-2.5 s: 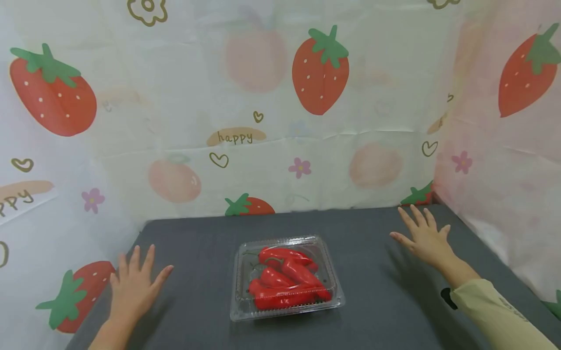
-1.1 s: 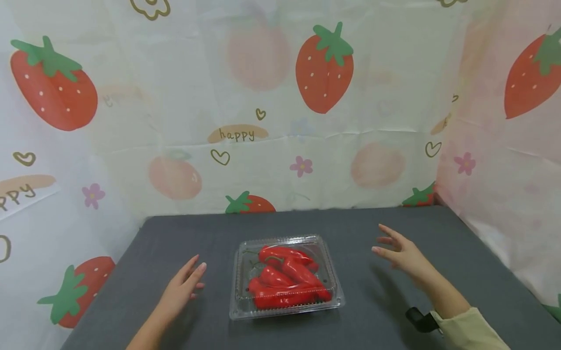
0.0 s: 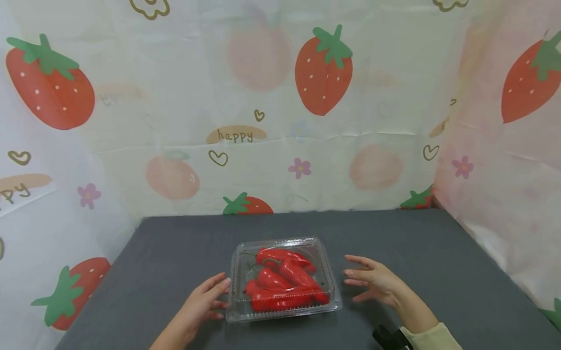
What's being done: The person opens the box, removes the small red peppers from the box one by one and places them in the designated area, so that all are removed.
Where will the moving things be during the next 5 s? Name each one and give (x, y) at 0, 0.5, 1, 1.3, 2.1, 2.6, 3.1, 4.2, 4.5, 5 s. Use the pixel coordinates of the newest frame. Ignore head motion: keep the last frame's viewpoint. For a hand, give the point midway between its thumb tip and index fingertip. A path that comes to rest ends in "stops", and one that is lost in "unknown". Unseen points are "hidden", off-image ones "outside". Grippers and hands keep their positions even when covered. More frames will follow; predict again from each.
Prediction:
left hand: (229, 270) (234, 271) (239, 268) stops
right hand: (338, 258) (329, 265) (327, 265) (328, 264) (329, 266) (328, 274) (327, 278) (329, 285) (328, 284) (327, 281)

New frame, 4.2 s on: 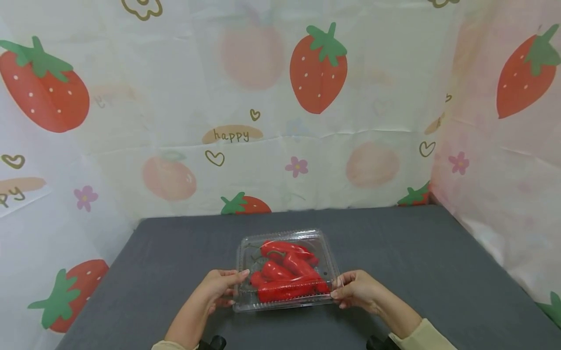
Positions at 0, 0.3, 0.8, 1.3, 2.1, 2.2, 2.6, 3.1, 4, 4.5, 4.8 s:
right hand: (327, 283) (326, 282) (325, 279) (331, 263) (326, 259) (327, 259) (327, 255) (326, 247) (323, 227) (322, 222) (322, 218)

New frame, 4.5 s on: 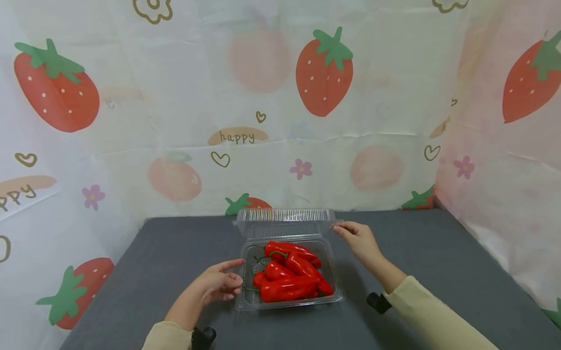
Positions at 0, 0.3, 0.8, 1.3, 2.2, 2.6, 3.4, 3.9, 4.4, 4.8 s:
right hand: (326, 224) (326, 220) (325, 215) (323, 210) (320, 207) (319, 209) (318, 209) (318, 212) (318, 217) (318, 218)

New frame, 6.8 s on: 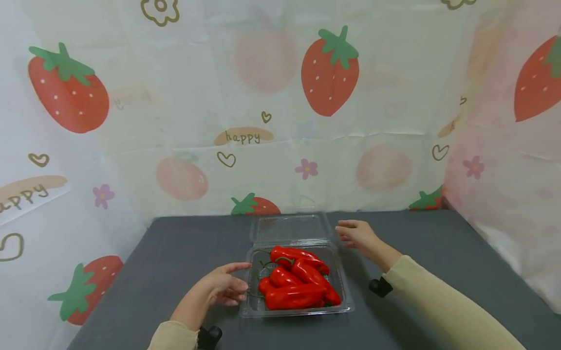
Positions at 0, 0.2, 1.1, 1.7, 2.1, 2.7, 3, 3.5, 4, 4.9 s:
red pepper: (315, 278) (315, 278) (315, 278) (315, 278) (315, 278) (315, 278) (315, 278) (315, 278) (315, 276) (329, 257)
right hand: (330, 222) (330, 223) (322, 242) (313, 253) (308, 257) (303, 261) (303, 263) (301, 264) (302, 263) (318, 236)

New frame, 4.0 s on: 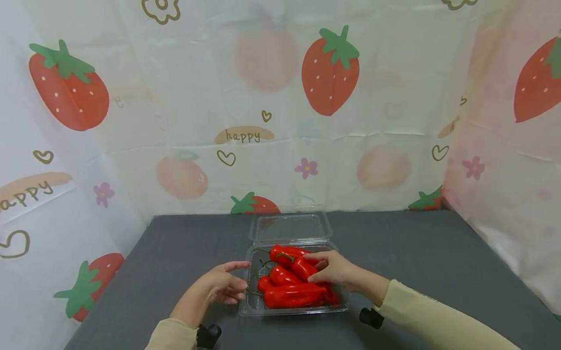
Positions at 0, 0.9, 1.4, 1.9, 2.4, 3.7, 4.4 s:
red pepper: (314, 275) (328, 257) (338, 251) (358, 247) (377, 243) (408, 240) (422, 240)
right hand: (301, 262) (317, 235) (327, 231) (345, 227) (363, 223) (394, 225) (407, 223)

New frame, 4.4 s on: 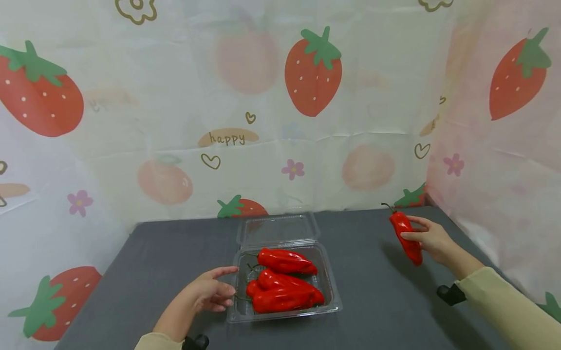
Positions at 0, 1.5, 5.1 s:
red pepper: (407, 237) (434, 231) (454, 234)
right hand: (392, 221) (416, 217) unknown

